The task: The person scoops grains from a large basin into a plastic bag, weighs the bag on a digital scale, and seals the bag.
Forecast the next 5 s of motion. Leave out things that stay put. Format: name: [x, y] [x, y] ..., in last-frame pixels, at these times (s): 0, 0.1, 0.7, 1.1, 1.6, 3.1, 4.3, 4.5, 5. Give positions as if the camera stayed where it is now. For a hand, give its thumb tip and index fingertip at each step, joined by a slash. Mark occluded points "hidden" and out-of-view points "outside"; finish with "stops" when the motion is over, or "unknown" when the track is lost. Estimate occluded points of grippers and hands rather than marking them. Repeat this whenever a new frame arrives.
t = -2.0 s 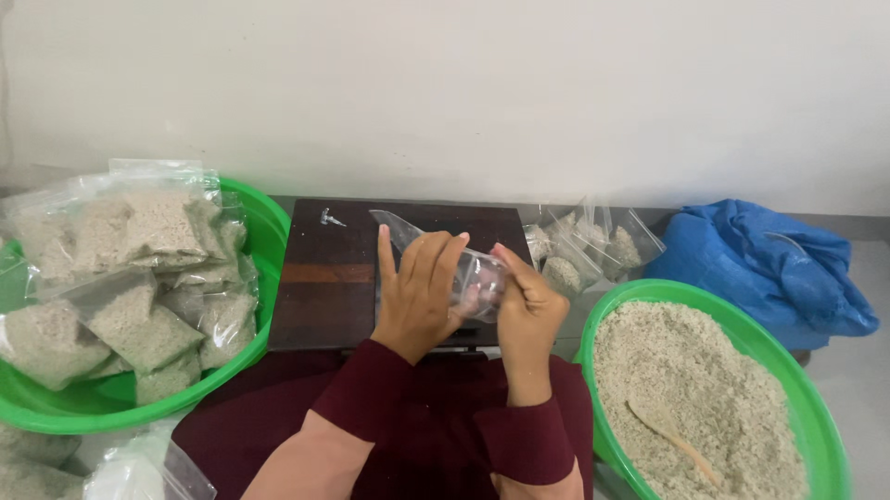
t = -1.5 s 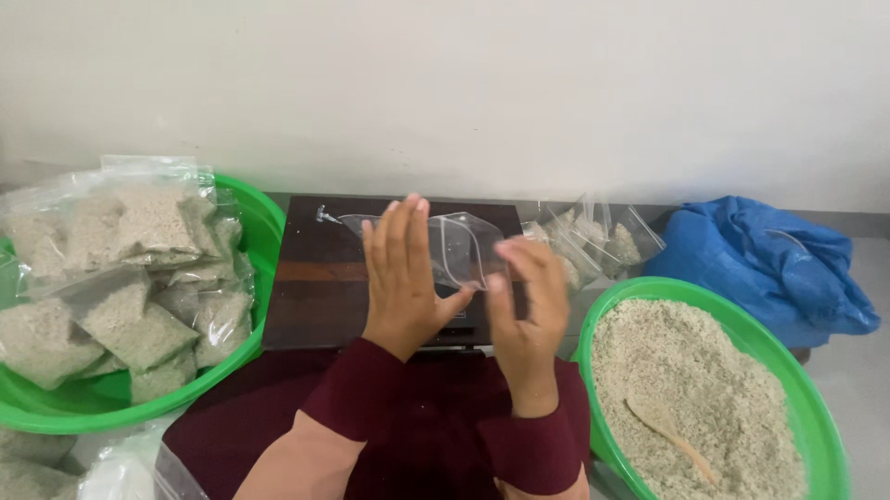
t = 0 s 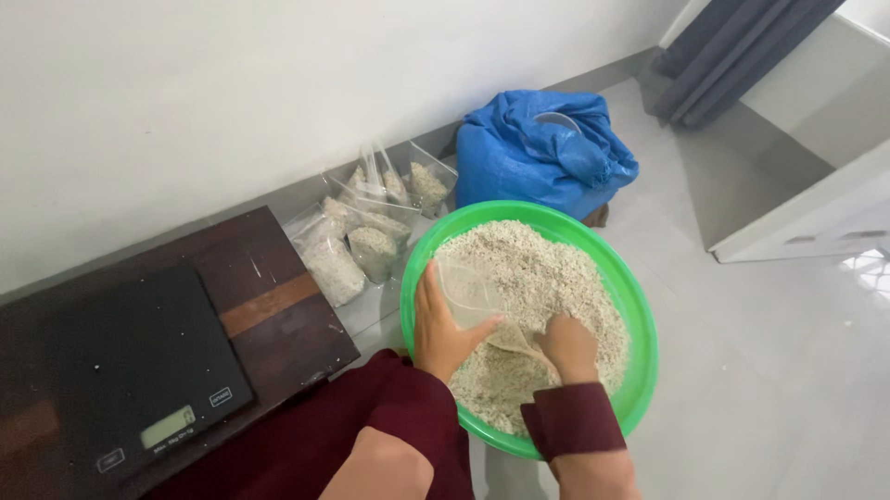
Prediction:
clear zip plastic bag: [467, 294] [466, 293] [474, 304] [479, 306] [499, 319] [491, 313] [481, 306] stops
cream rice paddle spoon: [523, 344] [517, 343] [519, 312] [521, 288] [542, 318] [563, 300] [509, 314] [511, 307] [536, 280]
left hand: [504, 320]/[430, 262] [503, 321]/[429, 263] [505, 337]/[441, 271] [505, 340]/[454, 273] [502, 354]/[481, 285] [503, 351]/[472, 283] [500, 338]/[459, 278] stops
right hand: [538, 330]/[548, 338] [541, 345]/[545, 352] [518, 331]/[518, 334] [546, 315]/[548, 313] [572, 342]/[567, 344] [584, 333]/[583, 331] [525, 332]/[525, 333] [527, 328]/[524, 330] [550, 309]/[553, 311]

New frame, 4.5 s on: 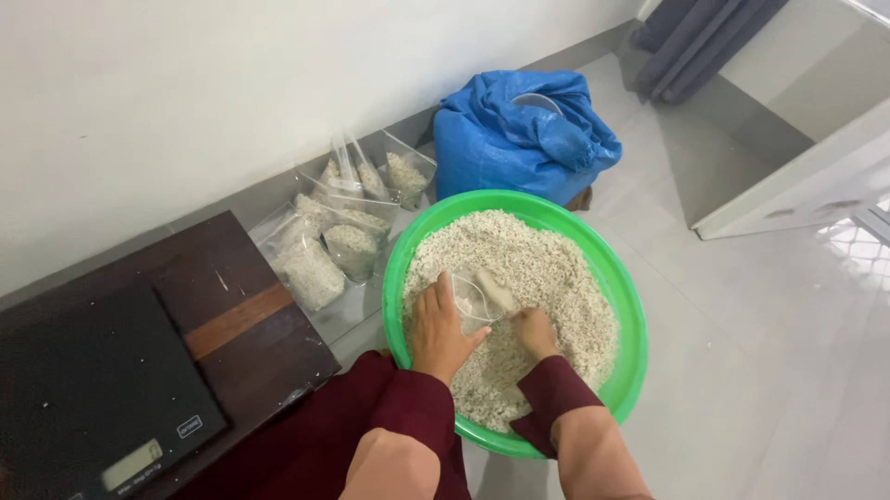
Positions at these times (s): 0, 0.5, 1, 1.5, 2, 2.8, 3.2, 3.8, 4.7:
clear zip plastic bag: [466, 301] [471, 302] [473, 300] [472, 301] [473, 305] [476, 300] [473, 300] [470, 290] [471, 284]
cream rice paddle spoon: [499, 296] [522, 270] [518, 287] [541, 268] [533, 274] [518, 286] [514, 300] [521, 318] [533, 352]
left hand: [489, 333]/[444, 273] [488, 333]/[445, 274] [490, 332]/[450, 274] [488, 337]/[448, 277] [489, 337]/[450, 276] [490, 332]/[454, 274] [490, 331]/[450, 275] [511, 333]/[430, 263] [484, 318]/[444, 265]
right hand: [516, 316]/[512, 318] [538, 298]/[541, 300] [543, 319]/[546, 316] [559, 303]/[564, 299] [524, 310]/[526, 313] [551, 317]/[557, 339] [537, 325]/[541, 314] [466, 324]/[468, 302] [473, 326]/[464, 314]

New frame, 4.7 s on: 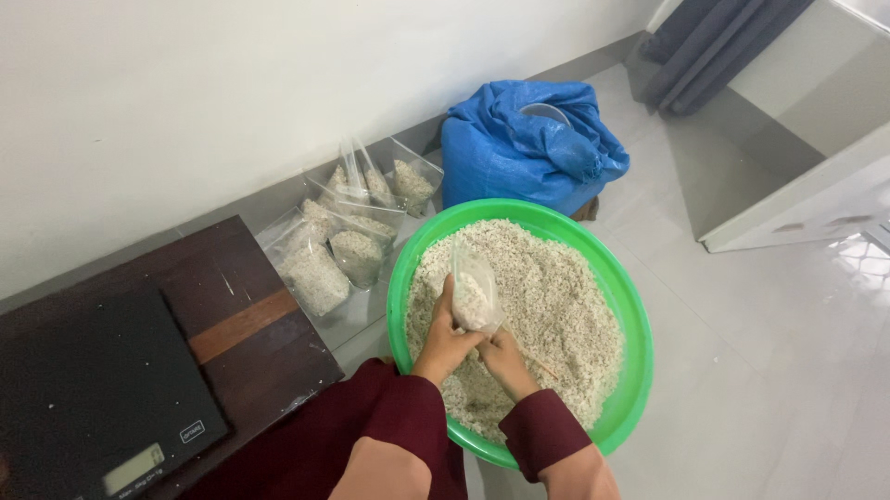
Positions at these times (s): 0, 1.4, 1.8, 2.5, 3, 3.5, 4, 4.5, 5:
clear zip plastic bag: [474, 293] [453, 293] [449, 293] [465, 297] [478, 302] [479, 307] [472, 303] [463, 293] [475, 304]
cream rice paddle spoon: [540, 365] [540, 365] [501, 331] [501, 282] [553, 285] [546, 287] [540, 282] [548, 278] [555, 274]
left hand: [487, 328]/[448, 273] [478, 315]/[427, 277] [476, 313]/[424, 282] [487, 327]/[440, 277] [478, 336]/[448, 282] [482, 341]/[451, 281] [480, 335]/[442, 282] [479, 323]/[429, 275] [479, 334]/[445, 283]
right hand: [475, 335]/[467, 322] [460, 353]/[459, 305] [527, 357]/[528, 360] [524, 310]/[525, 312] [584, 320]/[585, 321] [572, 326]/[574, 332] [573, 319]/[568, 320] [508, 325]/[505, 328] [584, 312]/[584, 305]

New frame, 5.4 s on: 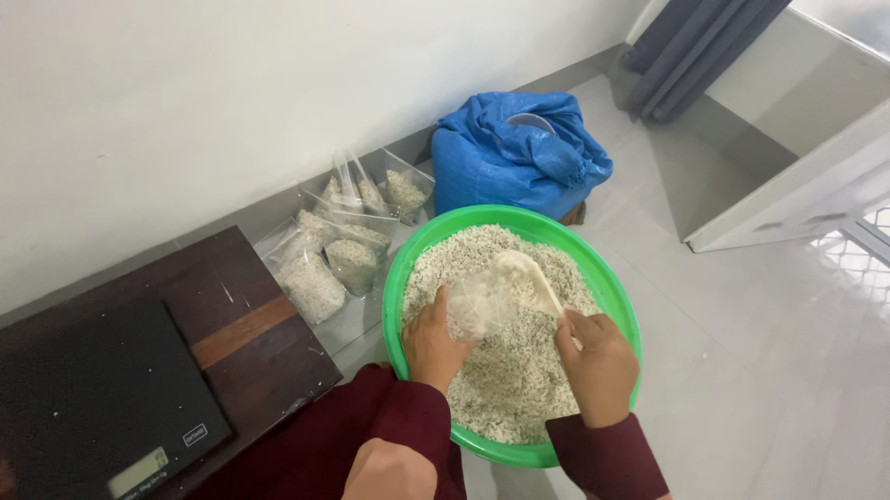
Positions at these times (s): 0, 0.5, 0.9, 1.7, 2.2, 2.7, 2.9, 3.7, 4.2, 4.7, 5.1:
clear zip plastic bag: [471, 306] [470, 306] [459, 304] [468, 300] [492, 282] [496, 287] [499, 289] [506, 293] [476, 258] [177, 295] [88, 335]
cream rice paddle spoon: [531, 283] [522, 301] [513, 319] [493, 358] stops
left hand: [478, 342]/[443, 285] [476, 338]/[442, 288] [487, 326]/[439, 284] [492, 320]/[447, 279] [474, 318]/[462, 297] [480, 332]/[461, 294] [480, 319]/[462, 289] [489, 326]/[470, 297] [452, 292]/[437, 263] [152, 356]/[122, 315] [68, 392]/[25, 356]
right hand: [566, 321]/[565, 315] [540, 333]/[543, 326] [447, 360]/[466, 312] [456, 340]/[475, 314] [487, 313]/[510, 284] [489, 317]/[516, 282] [492, 316]/[518, 280] [506, 315]/[527, 282] [493, 279]/[503, 249] [195, 320]/[201, 256] [87, 358]/[97, 289]

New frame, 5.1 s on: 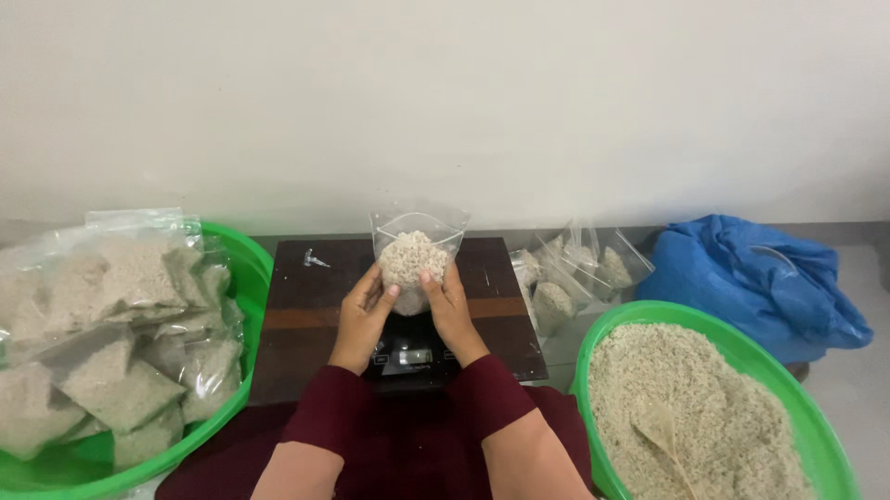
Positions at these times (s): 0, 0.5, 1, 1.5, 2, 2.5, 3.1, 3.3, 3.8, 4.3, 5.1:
clear zip plastic bag: [414, 258] [416, 271] [432, 256] [429, 248] [419, 261] [411, 259] [419, 270] [419, 268] [419, 270] [419, 270] [512, 262]
left hand: [401, 283]/[385, 254] [405, 298]/[381, 261] [408, 287]/[378, 272] [417, 285]/[387, 267] [414, 305]/[390, 273] [408, 299]/[402, 267] [420, 304]/[396, 258] [416, 301]/[386, 253] [356, 264]/[339, 231] [365, 267]/[353, 238] [526, 287]/[490, 242]
right hand: [420, 269]/[434, 234] [410, 294]/[441, 251] [446, 256]/[439, 248] [415, 286]/[433, 249] [415, 296]/[418, 265] [414, 290]/[424, 251] [412, 300]/[436, 257] [415, 299]/[440, 252] [462, 274]/[472, 245] [468, 272]/[471, 246] [525, 284]/[535, 258]

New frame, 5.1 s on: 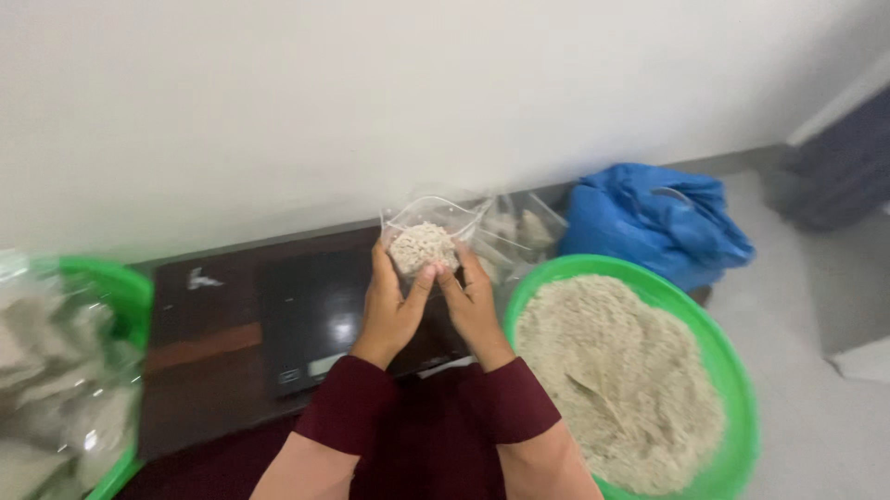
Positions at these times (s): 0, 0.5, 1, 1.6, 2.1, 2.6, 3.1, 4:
clear zip plastic bag: [423, 244] [547, 306] [546, 315] [562, 321] [582, 334] [585, 334] [584, 330] [579, 328]
cream rice paddle spoon: [595, 382] [595, 382] [569, 365] [619, 323] [664, 303] [657, 313] [648, 316] [627, 348]
left hand: [435, 270]/[392, 229] [576, 333]/[517, 283] [572, 337]/[512, 281] [579, 346]/[536, 285] [584, 366]/[565, 302] [584, 366]/[564, 302] [585, 366]/[565, 300] [584, 360]/[558, 295]
right hand: [437, 265]/[445, 237] [592, 332]/[589, 312] [587, 394]/[587, 400] [643, 359]/[638, 356] [698, 342]/[699, 334] [685, 353]/[688, 342] [669, 357]/[672, 349] [648, 381]/[649, 384]

